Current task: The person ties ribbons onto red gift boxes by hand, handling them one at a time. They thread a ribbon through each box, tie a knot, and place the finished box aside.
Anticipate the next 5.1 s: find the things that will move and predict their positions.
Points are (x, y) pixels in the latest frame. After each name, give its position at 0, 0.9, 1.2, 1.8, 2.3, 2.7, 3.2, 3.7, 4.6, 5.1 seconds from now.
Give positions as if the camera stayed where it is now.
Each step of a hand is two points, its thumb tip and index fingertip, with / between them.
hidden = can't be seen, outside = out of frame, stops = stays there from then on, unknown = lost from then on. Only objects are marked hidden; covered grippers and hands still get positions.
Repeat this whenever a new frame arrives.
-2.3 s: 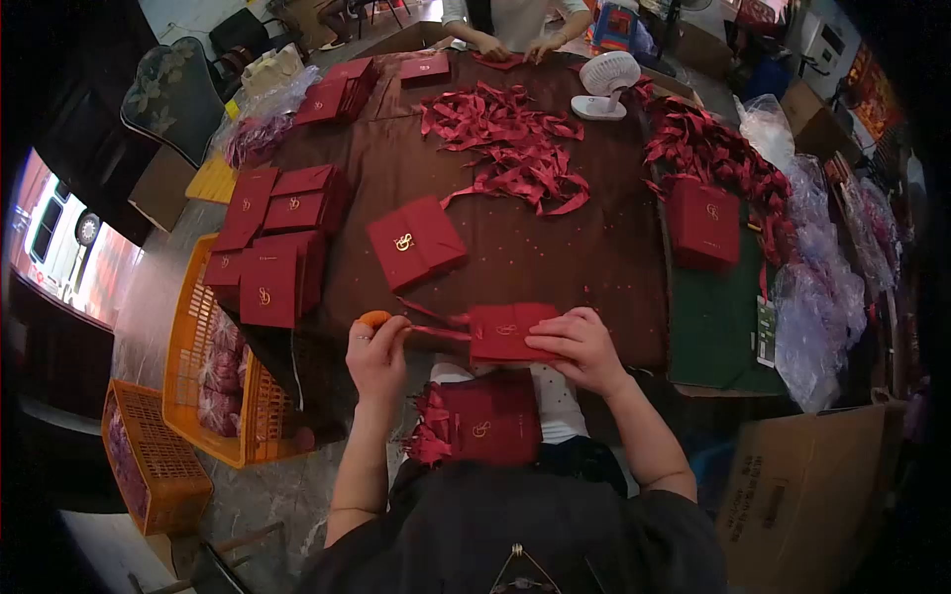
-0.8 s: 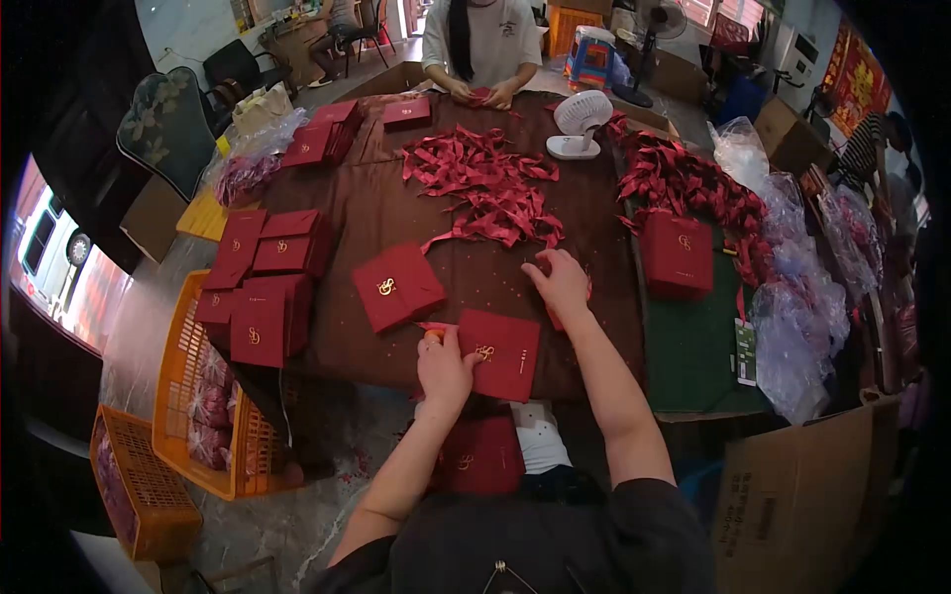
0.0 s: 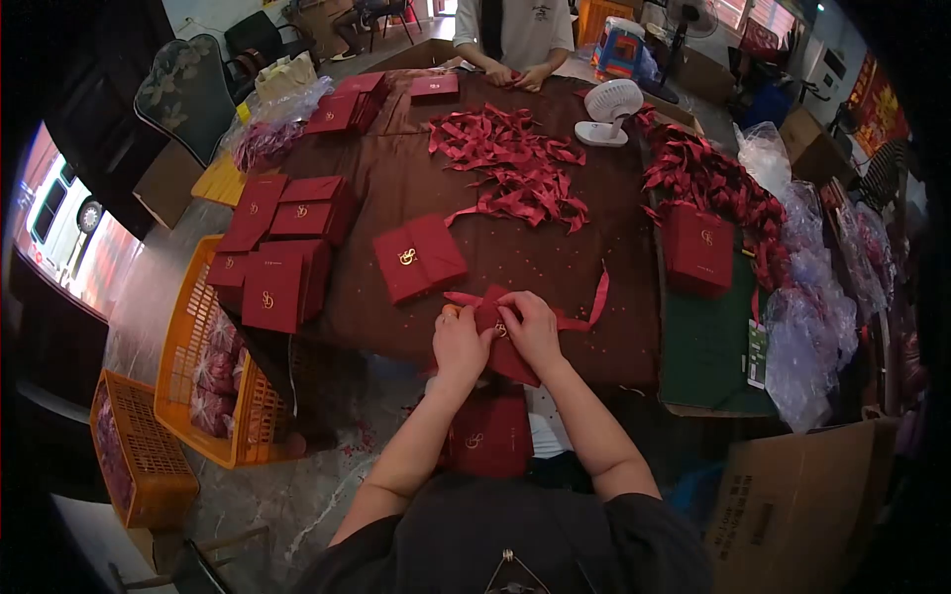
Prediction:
red gift box with gold logo: (508, 336) (516, 339) (515, 340) (513, 341) (512, 340) (513, 341) (514, 337) (522, 342) (528, 331) (524, 327)
red satin ribbon: (585, 319) (586, 322) (586, 324) (583, 324) (581, 324) (582, 325) (575, 326) (583, 329) (539, 307) (545, 301)
left hand: (491, 333)/(470, 311) (491, 325)/(487, 306) (488, 325)/(484, 309) (485, 326)/(480, 308) (483, 326)/(481, 311) (485, 325)/(481, 308) (487, 324)/(483, 305) (485, 319)/(487, 308) (500, 353)/(481, 329) (494, 344)/(478, 324)
right hand: (504, 309)/(506, 301) (501, 318)/(503, 312) (499, 322)/(502, 317) (496, 320)/(501, 315) (495, 321)/(499, 318) (498, 320)/(501, 315) (495, 316)/(498, 312) (504, 318)/(513, 303) (594, 317)/(595, 295) (604, 307)/(600, 302)

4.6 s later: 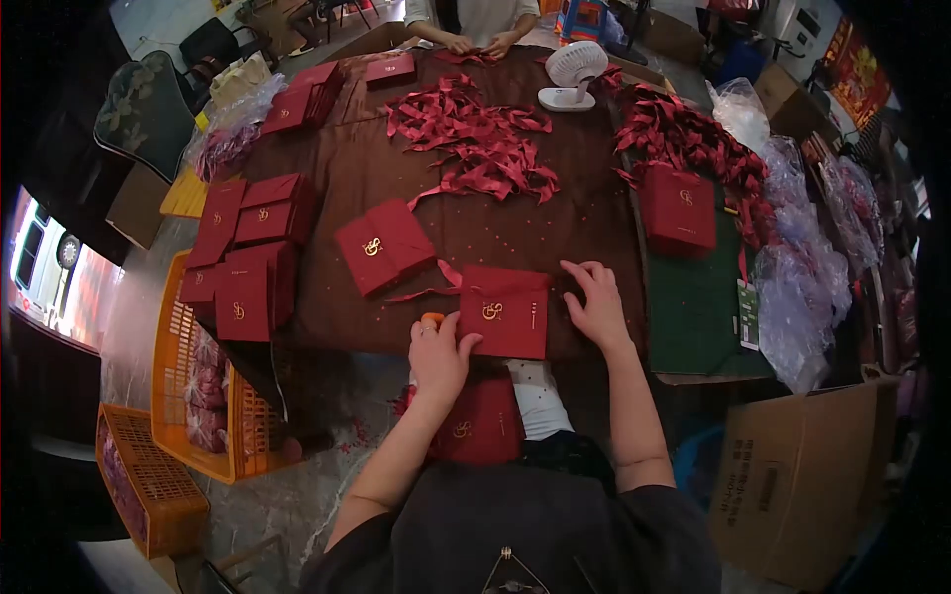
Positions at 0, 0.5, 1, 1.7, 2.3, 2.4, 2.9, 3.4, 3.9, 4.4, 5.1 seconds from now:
red gift box with gold logo: (504, 312) (501, 307) (497, 308) (507, 301) (505, 302) (505, 301) (506, 302) (503, 306) (498, 302) (496, 306) (485, 369)
red satin ribbon: (416, 294) (420, 287) (422, 286) (437, 277) (431, 287) (432, 286) (428, 287) (426, 291) (417, 302) (396, 313) hidden
red satin ribbon: (513, 285) (519, 278) (494, 287) (501, 285) (494, 283) (494, 282) (490, 283) (486, 287) (485, 286) (484, 295) (433, 340)
left hand: (478, 337)/(455, 314) (470, 328)/(451, 309) (469, 327)/(448, 317) (474, 337)/(449, 307) (466, 331)/(451, 313) (466, 329)/(451, 311) (465, 332)/(458, 314) (464, 337)/(459, 320) (462, 339)/(456, 322) (458, 332)/(458, 322) (419, 372)/(417, 349)
right hand: (572, 290)/(571, 268) (582, 279)/(578, 274) (523, 294)/(519, 286) (487, 322)/(482, 313) (482, 315)/(480, 309) (481, 319)/(480, 313) (473, 327)/(474, 320) (472, 329)/(473, 322) (474, 326)/(476, 316) (476, 336)/(478, 319) (490, 420)/(470, 385)

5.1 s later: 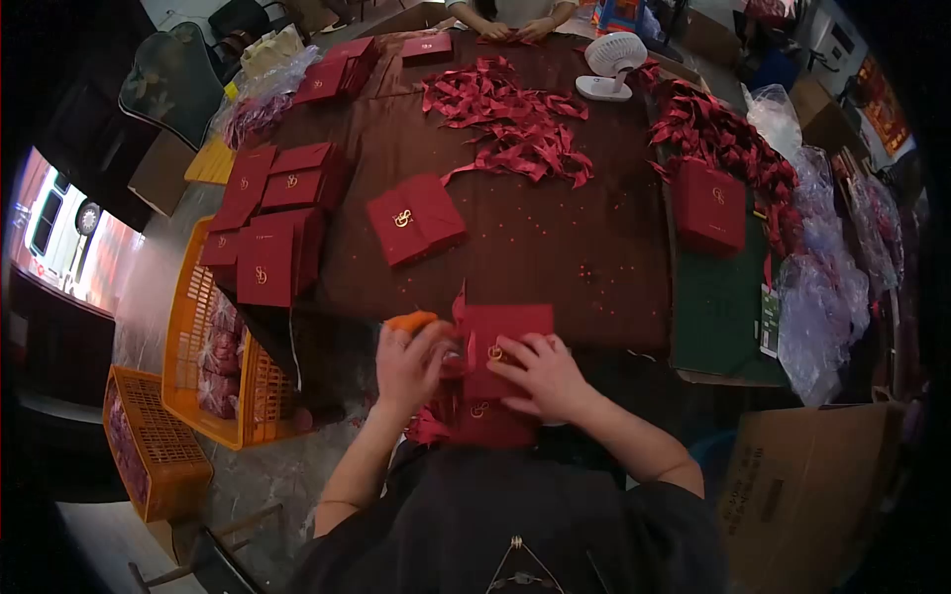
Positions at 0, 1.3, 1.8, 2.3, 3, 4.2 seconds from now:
red gift box with gold logo: (508, 349) (491, 401) stops
red gift box with gold logo: (415, 217) (509, 287) stops
red satin ribbon: hidden (624, 264) (627, 202) (656, 185) (749, 326) (487, 262)
red satin ribbon: hidden (550, 206) (550, 206) (550, 206) (576, 226) (590, 232)
left hand: (442, 345)/(443, 322) (498, 330)/(501, 312) (497, 294)/(460, 264) (493, 289)/(459, 257) (567, 237)/(573, 211) (486, 282)/(473, 259)
right hand: (509, 401)/(493, 364) (655, 279)/(648, 270) (647, 142)/(640, 125) (670, 146)/(664, 132) (845, 341)/(856, 328) (501, 265)/(500, 256)

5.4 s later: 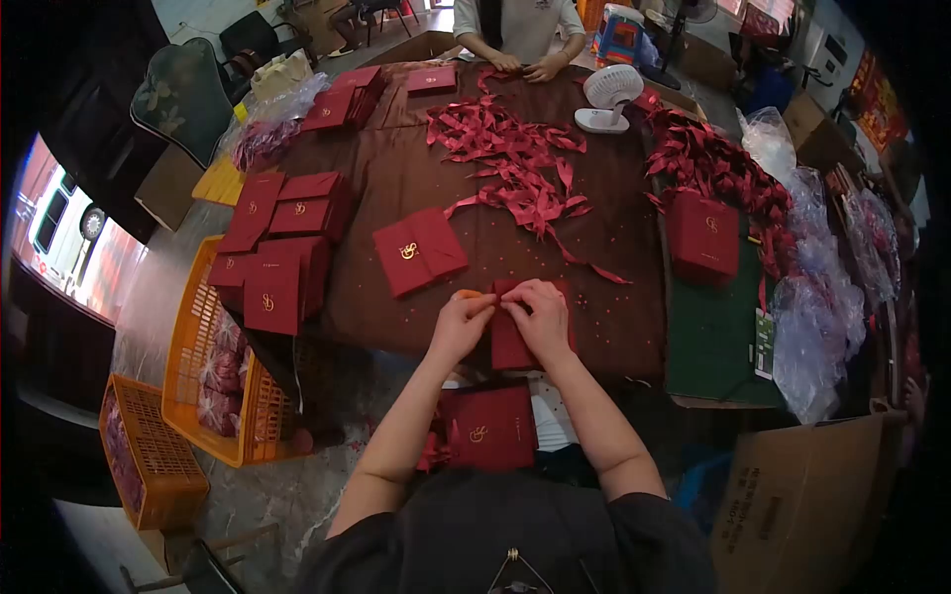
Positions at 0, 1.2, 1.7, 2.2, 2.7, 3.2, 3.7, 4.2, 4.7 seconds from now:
red gift box with gold logo: (529, 324) (532, 314) (533, 314) (533, 314) (535, 311) (534, 304) (535, 307) (530, 311) (527, 316)
red satin ribbon: (502, 298) (472, 285) (468, 285) (472, 285) (518, 295) (519, 285) (517, 288) (509, 291) (505, 294)
stack of flat red gift boxes: (275, 291) (275, 289) (284, 251) (281, 261) stops
left hand: (488, 312)/(493, 294) (317, 309)/(274, 295) (315, 270)/(285, 253) (369, 293)/(351, 271) (508, 346)/(485, 316) (502, 342)/(487, 323) (504, 338)/(494, 318) (503, 339)/(496, 321) (487, 336)/(489, 322)
right hand: (507, 302)/(512, 298) (511, 301)/(513, 287) (512, 304)/(514, 290) (512, 302)/(515, 288) (548, 382)/(524, 377) (523, 325)/(522, 317) (512, 334)/(513, 325) (507, 329)/(509, 323) (508, 336)/(505, 323)

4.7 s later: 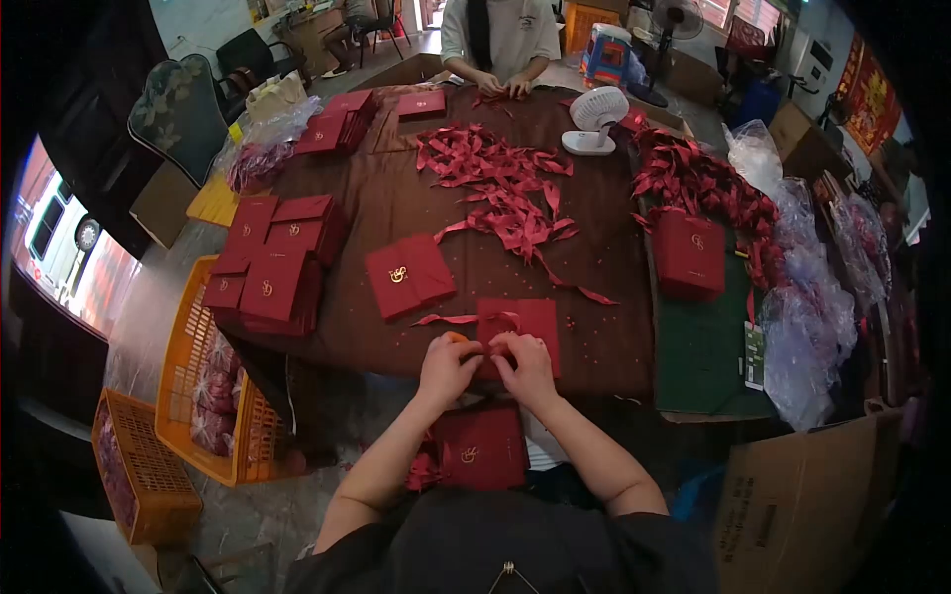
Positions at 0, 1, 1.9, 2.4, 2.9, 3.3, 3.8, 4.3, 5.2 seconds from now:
red gift box with gold logo: (516, 339) (523, 359) (513, 355) (513, 353) (512, 355) (518, 358) (522, 363) (528, 358) (526, 350)
red satin ribbon: (493, 318) (452, 313) (462, 294) (458, 298) (457, 303) (459, 306) (465, 309) (463, 319) (465, 368)
red satin ribbon: (576, 288) (576, 288) (623, 276) (639, 337) (497, 320) (494, 327) (497, 329) (497, 324) (472, 316)
left hand: (476, 358)/(478, 345) (405, 311)/(390, 297) (497, 346)/(474, 323) (496, 344)/(473, 328) (490, 339)/(477, 325) (493, 340)/(481, 327) (497, 346)/(489, 328) (500, 354)/(493, 330) (430, 319)/(427, 311)
right hand: (496, 359)/(493, 346) (556, 342)/(553, 322) (643, 304)/(643, 301) (654, 325)/(659, 319) (505, 329)/(500, 314) (504, 334)/(501, 325) (505, 332)/(501, 315) (504, 334)/(504, 317) (512, 329)/(524, 304)

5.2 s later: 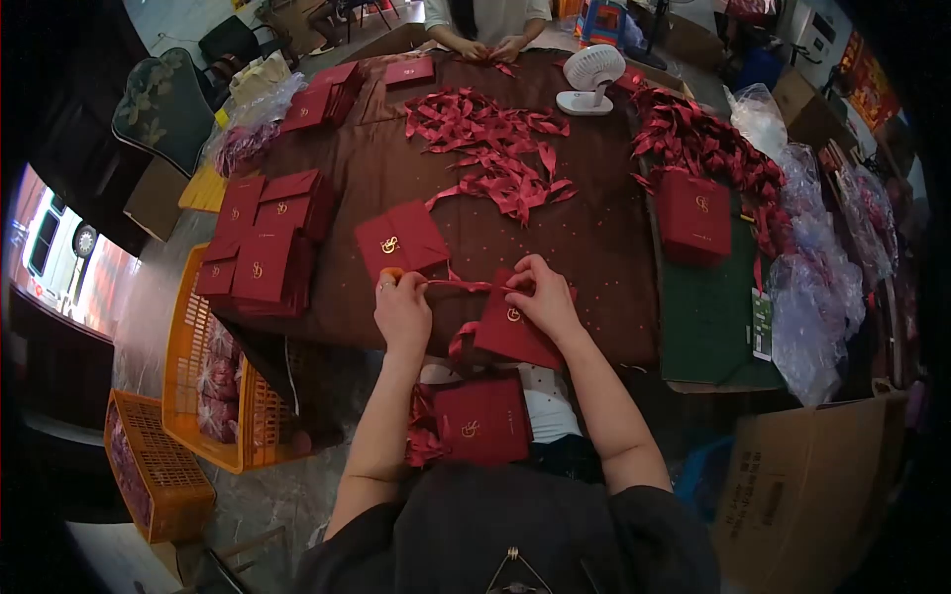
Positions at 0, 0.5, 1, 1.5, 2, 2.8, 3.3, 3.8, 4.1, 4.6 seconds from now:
red gift box with gold logo: (525, 318) (519, 302) (522, 303) (519, 297) (514, 300) (515, 299) (519, 299) (522, 315) (481, 419) (480, 430)
red satin ribbon: (462, 339) (453, 273) (459, 273) (454, 275) (447, 283) (445, 289) (448, 295) (451, 301) hidden hidden
red satin ribbon: (468, 284) (537, 294) (518, 290) (498, 285) (489, 289) (491, 285) (485, 284) (439, 331) hidden hidden
left hand: (424, 289)/(420, 282) (495, 324)/(469, 298) (495, 326)/(468, 306) (485, 325)/(467, 303) (471, 334)/(465, 313) (470, 325)/(474, 312) (464, 319)/(468, 307) (400, 333)/(400, 324) (464, 426)/(476, 401) (423, 311)/(418, 288)
right hand: (510, 296)/(521, 270) (589, 303)/(576, 293) (541, 329)/(540, 318) (494, 316)/(494, 309) (487, 327)/(489, 318) (489, 322)/(490, 313) (509, 316)/(517, 294) (528, 368)/(510, 334) (502, 469)/(479, 450) (536, 232)/(523, 224)

